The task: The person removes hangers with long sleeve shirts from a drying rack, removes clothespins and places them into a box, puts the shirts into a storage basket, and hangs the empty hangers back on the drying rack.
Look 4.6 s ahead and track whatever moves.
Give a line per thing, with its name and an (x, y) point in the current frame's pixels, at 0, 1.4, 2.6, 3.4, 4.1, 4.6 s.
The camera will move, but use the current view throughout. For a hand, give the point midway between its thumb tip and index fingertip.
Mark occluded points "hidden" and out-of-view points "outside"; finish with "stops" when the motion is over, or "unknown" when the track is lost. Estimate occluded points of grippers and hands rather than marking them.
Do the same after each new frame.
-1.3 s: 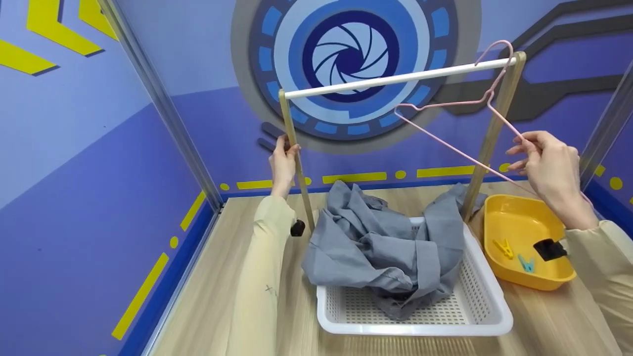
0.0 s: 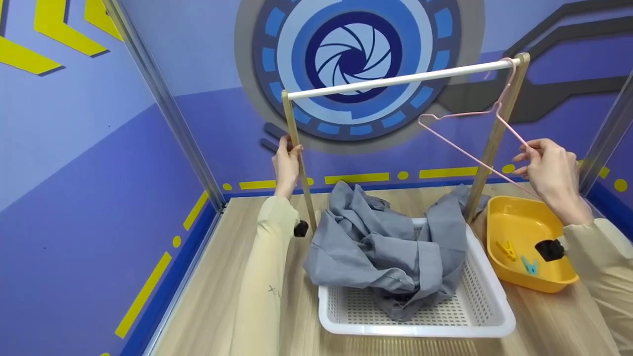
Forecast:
left hand: (303, 144) (302, 145) (302, 161) (361, 204) (364, 224) (357, 228)
right hand: (525, 153) (531, 154) (506, 162) (444, 197) (430, 220) (435, 224)

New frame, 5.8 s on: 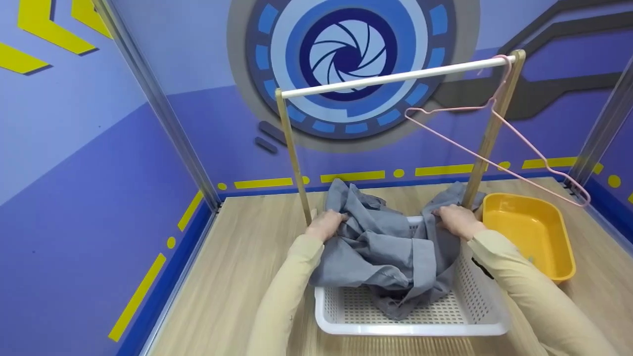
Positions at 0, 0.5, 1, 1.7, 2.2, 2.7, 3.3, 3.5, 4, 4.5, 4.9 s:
gray long sleeve shirt: (388, 248) (387, 247) (387, 244) (384, 237) (384, 235) (386, 238) (388, 246) (390, 251) (388, 255) stops
left hand: (345, 227) (342, 224) (341, 215) (351, 198) (363, 192) (373, 192) (379, 206) (384, 217) (392, 247) (394, 268) (390, 288)
right hand: (438, 224) (442, 224) (446, 215) (436, 197) (433, 186) (426, 189) (423, 201) (422, 210) (418, 242) (419, 266) (422, 292)

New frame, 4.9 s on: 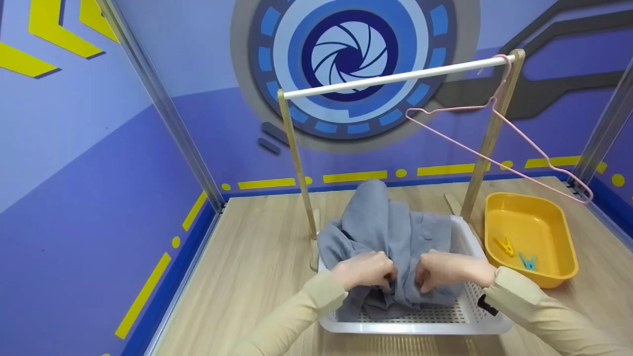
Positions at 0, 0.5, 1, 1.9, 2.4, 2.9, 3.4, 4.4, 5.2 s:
left hand: (392, 286) (401, 261) (387, 215) (382, 221) (379, 228) (373, 225) (376, 227) (378, 214) (387, 213)
right hand: (424, 291) (421, 275) (402, 220) (399, 224) (400, 229) (400, 227) (403, 226) (405, 203) (414, 204)

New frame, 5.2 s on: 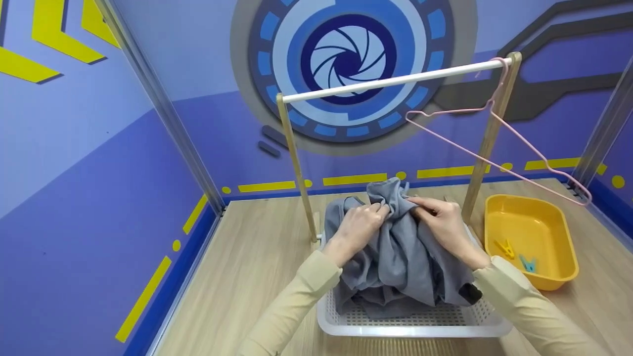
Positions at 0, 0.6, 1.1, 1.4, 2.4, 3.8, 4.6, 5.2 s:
gray long sleeve shirt: (395, 250) (399, 263) (399, 275) (398, 277) stops
left hand: (386, 215) (394, 240) (392, 257) (390, 266) (383, 295) (359, 239) (349, 240) (351, 242)
right hand: (413, 206) (415, 222) (409, 238) (407, 248) (410, 288) (394, 231) (393, 226) (386, 228)

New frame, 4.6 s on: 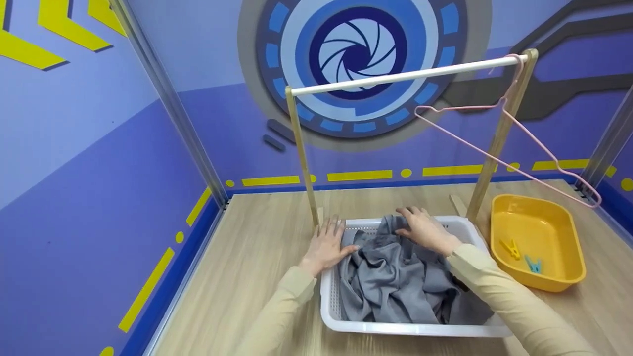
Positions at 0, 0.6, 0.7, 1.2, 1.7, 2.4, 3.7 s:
right hand: (399, 223) (392, 225) (391, 226) (394, 226) (403, 227) (403, 236) (408, 269)

